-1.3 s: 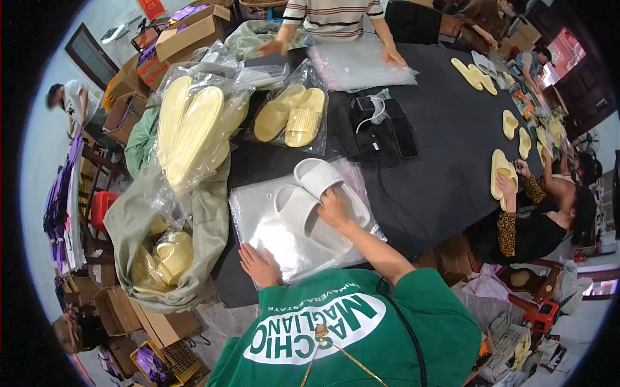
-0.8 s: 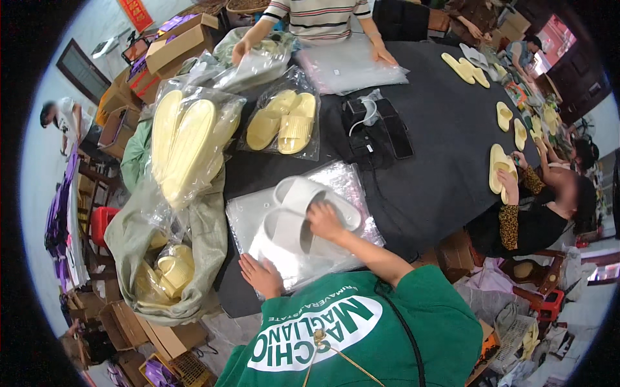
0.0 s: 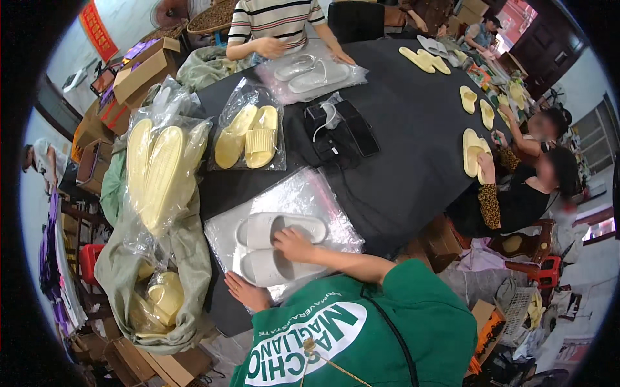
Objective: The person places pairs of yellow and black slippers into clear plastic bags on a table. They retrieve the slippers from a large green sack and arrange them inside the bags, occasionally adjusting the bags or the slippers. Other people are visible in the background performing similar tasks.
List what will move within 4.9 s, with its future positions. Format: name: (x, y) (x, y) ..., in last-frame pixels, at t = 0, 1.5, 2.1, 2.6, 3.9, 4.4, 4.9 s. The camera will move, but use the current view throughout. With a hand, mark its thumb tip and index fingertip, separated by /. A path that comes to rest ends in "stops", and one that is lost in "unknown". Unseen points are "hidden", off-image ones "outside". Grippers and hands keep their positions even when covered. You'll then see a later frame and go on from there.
pair of light grey slippers: (279, 247) (259, 226) (275, 225) (279, 257) (420, 137) stops
left hand: (252, 276)/(229, 272) (248, 276)/(230, 273) (259, 280)/(243, 271) (263, 283)/(244, 271) (258, 283)/(242, 274) (255, 271)/(239, 262) (203, 229)/(175, 225)
right hand: (283, 249)/(278, 242) (259, 233)/(257, 229) (277, 230)/(274, 226) (285, 261)/(278, 258) (321, 184)/(317, 180) (295, 222)/(292, 214) (298, 222)/(293, 214)

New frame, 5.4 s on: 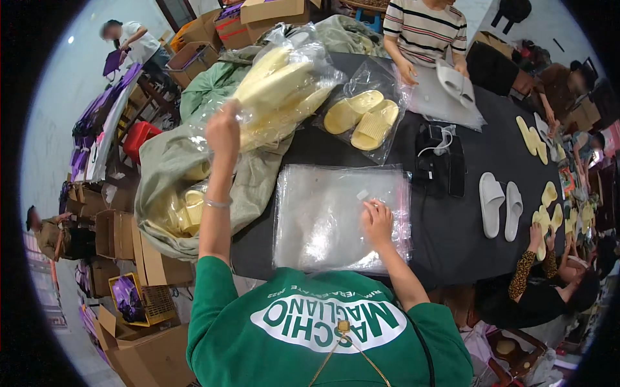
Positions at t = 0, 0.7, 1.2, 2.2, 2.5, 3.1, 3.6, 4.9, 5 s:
pair of yellow slippers: (271, 82) (339, 166) (343, 200) (338, 191) (339, 199) (335, 206) stops
clear plastic bag: (271, 86) (337, 170) (340, 211) (338, 194) (343, 209) (341, 213) stops
left hand: (231, 114)/(234, 103) (292, 194)/(294, 187) (309, 250)/(306, 253) (254, 181)/(257, 179) (264, 245)/(262, 240) (294, 229)/(284, 213) unknown
right hand: (367, 214)/(368, 204) (386, 198)/(385, 181) (405, 214)/(407, 208) (400, 189)/(391, 187) (406, 192)/(403, 187) (392, 222)/(383, 222) (381, 237)/(382, 229) (391, 237)/(386, 235) (391, 237)/(386, 236)

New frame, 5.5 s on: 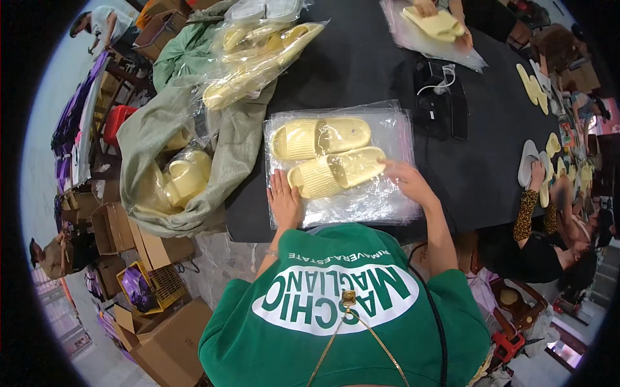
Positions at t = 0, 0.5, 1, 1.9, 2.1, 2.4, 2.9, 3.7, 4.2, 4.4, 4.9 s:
pair of yellow slippers: (327, 156) (325, 155) (442, 137) (353, 151) (361, 146) (360, 147) (313, 162) (343, 175) (368, 135) (347, 183) (409, 134)
right hand: (390, 180)/(383, 172) (323, 164)/(314, 157) (435, 139)/(428, 136) (345, 148)/(342, 146) (359, 143)/(355, 137) (360, 144)/(358, 139) (318, 160)/(313, 158) (350, 170)/(343, 164) (370, 138)/(364, 132) (347, 180)/(339, 171) (410, 136)/(409, 133)

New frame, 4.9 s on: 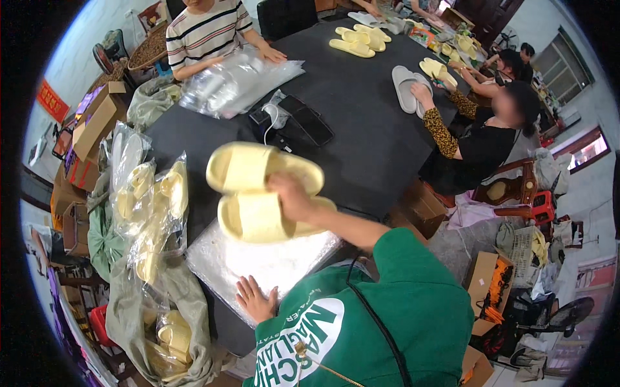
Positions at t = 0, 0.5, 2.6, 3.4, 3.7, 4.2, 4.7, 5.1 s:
pair of yellow slippers: (268, 193) (378, 97) stops
bagged pair of yellow slippers: (163, 221) (163, 221) (163, 221) (161, 229) (155, 229) (106, 331) (167, 341) (167, 341)
left hand: (276, 289)/(249, 277) (277, 287)/(250, 277) (164, 239)/(177, 235) (155, 222)/(159, 218) (129, 240)/(120, 230) (113, 338)/(114, 329) (197, 319)/(193, 314) (195, 312)/(185, 305)
right hand: (271, 194)/(268, 192) (360, 107)/(360, 97) (263, 245)/(258, 241) (266, 242)/(260, 241) (267, 240)/(260, 240) (266, 239)/(260, 239) (266, 240)/(260, 240) (257, 229)/(252, 226)

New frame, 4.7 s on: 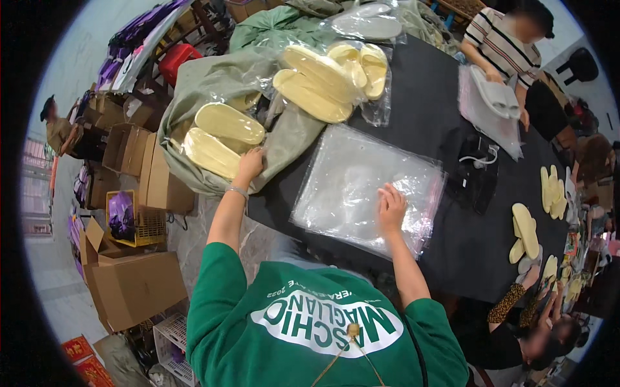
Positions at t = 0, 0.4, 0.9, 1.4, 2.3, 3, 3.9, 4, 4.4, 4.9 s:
bagged pair of yellow slippers: (316, 84) (316, 84) (316, 83) (253, 91) (224, 86) hidden hidden hidden hidden hidden
bagged pair of yellow slippers: (361, 70) (361, 70) (361, 70) (361, 70) (326, 86) (215, 82) (237, 68) stops
large green woven sack: (232, 126) (232, 126) (229, 118) (217, 88) (231, 97) (199, 56) (248, 103) (241, 106) (237, 115) (231, 67)
left hand: (261, 156)/(263, 150) (274, 154)/(275, 140) (200, 93)/(200, 81) (179, 28)/(182, 24) (213, 35)/(211, 45) (155, 7)/(171, 4) (192, 101)/(193, 96) (185, 98)/(189, 97) (185, 104)/(179, 102) outside
right hand: (385, 199)/(382, 193) (390, 186)/(390, 179) (343, 95)/(364, 75) (294, 117)/(291, 100) (328, 94)/(339, 70) (236, 48)/(246, 44) (302, 97)/(307, 101) (286, 95)/(288, 101) (258, 120)/(275, 120) (244, 84)/(251, 103)

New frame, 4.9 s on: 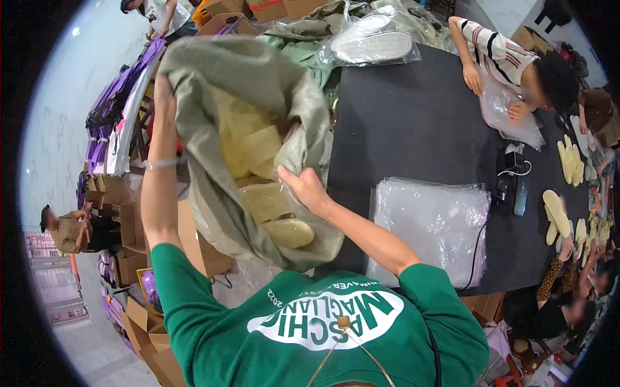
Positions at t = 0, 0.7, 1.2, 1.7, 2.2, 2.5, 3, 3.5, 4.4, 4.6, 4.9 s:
bagged pair of yellow slippers: (250, 145) (250, 145) (250, 145) (250, 145) (256, 137) (331, 191) (414, 274) (427, 263) (397, 246) stops
large green woven sack: (254, 155) (288, 150) (288, 155) (284, 166) (295, 165) stops
left hand: (165, 65)/(178, 57) (249, 136)/(230, 132) (224, 182)/(231, 176) (231, 187)/(206, 185) (236, 132)/(238, 116) (228, 161)/(244, 130) (482, 207)/(488, 184) (420, 250)/(425, 236) (358, 257)/(346, 248) (355, 254)/(344, 247) (353, 254)/(351, 254)
right hand: (280, 174)/(297, 194) (343, 186)/(344, 185) (318, 191)/(315, 169) (332, 209)/(333, 197) (379, 239)/(383, 214) (406, 242)/(447, 199) (411, 295)/(406, 284) (461, 297)/(459, 288) (503, 382)/(509, 383) (496, 295)/(494, 283) (458, 261)/(466, 246)

